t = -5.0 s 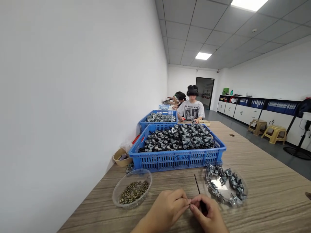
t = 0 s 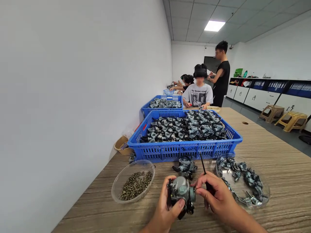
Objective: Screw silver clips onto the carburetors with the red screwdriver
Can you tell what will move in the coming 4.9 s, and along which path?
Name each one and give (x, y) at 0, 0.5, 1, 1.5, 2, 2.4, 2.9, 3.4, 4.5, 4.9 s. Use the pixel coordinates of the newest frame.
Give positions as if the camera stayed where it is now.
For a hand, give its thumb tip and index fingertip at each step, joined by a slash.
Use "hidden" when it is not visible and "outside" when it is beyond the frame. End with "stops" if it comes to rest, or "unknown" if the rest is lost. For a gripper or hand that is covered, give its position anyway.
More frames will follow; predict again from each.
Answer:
red screwdriver with black shaft: (208, 184) (208, 190) (210, 184) (212, 188) (213, 190) (208, 197) (210, 199) (212, 198) (213, 196) (213, 196)
carburetor with black hoses: (181, 194) (182, 189) (187, 198) (190, 208) (194, 220) (191, 223) (190, 225) (191, 220) stops
small brass screw: (194, 189) (194, 194) (198, 188) (199, 193) (202, 198) (196, 208) (200, 214) (202, 216) (205, 214) (207, 215)
left hand: (180, 198)/(176, 180) (179, 187)/(178, 175) (194, 212)/(190, 182) (195, 220)/(191, 191) (192, 222)/(191, 199) (186, 198)/(178, 213) outside/(199, 215) outside/(199, 218) outside/(203, 221) outside/(204, 224)
right hand: (196, 189)/(196, 192) (195, 191)/(195, 196) (198, 185)/(200, 190) (199, 189)/(202, 196) (201, 192)/(203, 198) (195, 205)/(198, 209) (197, 214)/(201, 216) (201, 214)/(202, 217) (206, 210)/(207, 212) (209, 210)/(209, 214)

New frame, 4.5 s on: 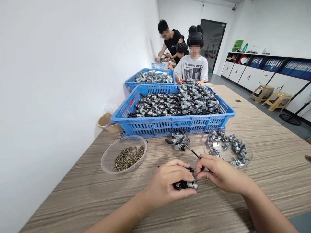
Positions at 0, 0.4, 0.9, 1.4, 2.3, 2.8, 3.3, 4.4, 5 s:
red screwdriver with black shaft: (204, 163) (205, 163) (204, 165) (206, 167) (205, 164) (204, 153) (213, 153) (214, 156) (203, 167)
carburetor with black hoses: (184, 181) (185, 182) (187, 182) (188, 183) (190, 185) (188, 179) (180, 184) stops
left hand: (197, 194)/(194, 182) (198, 194)/(196, 184) (200, 194)/(198, 188) (202, 192)/(198, 190) (204, 193)/(199, 186) (199, 186)/(197, 179) (207, 221)/(209, 230) outside unknown
right hand: (197, 174)/(198, 176) (200, 174)/(200, 177) (199, 177)/(200, 182) (203, 180)/(204, 184) (202, 176)/(202, 180) (198, 162)/(198, 164) (204, 156)/(206, 158) (203, 160)/(206, 159) (192, 185)/(191, 167)

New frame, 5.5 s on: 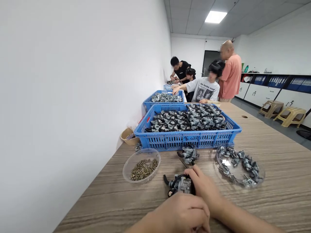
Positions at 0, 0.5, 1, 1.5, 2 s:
red screwdriver with black shaft: (191, 180) (189, 176) (192, 172) stops
carburetor with black hoses: (181, 186) (178, 178) (179, 173) stops
left hand: (205, 228)/outside (198, 206)/(195, 208) (183, 182)/(184, 189) (126, 147)/(126, 147) (139, 151)/(141, 147)
right hand: (186, 191)/(183, 175) (185, 187)/(181, 166) (188, 179)/(186, 162) stops

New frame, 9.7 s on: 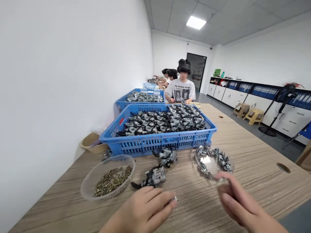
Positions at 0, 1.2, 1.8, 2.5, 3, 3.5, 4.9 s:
red screwdriver with black shaft: hidden (187, 139) (178, 164) (197, 145) (193, 150) (190, 152) (169, 145)
silver clip: (174, 199) (150, 167) (153, 167) (160, 177) (161, 181) (162, 182) (160, 176)
left hand: (166, 208)/(176, 203) (147, 173)/(156, 166) (148, 171)/(154, 167) (158, 180)/(162, 179) (159, 184)/(163, 184) (160, 186)/(163, 187) (158, 180)/(162, 178)

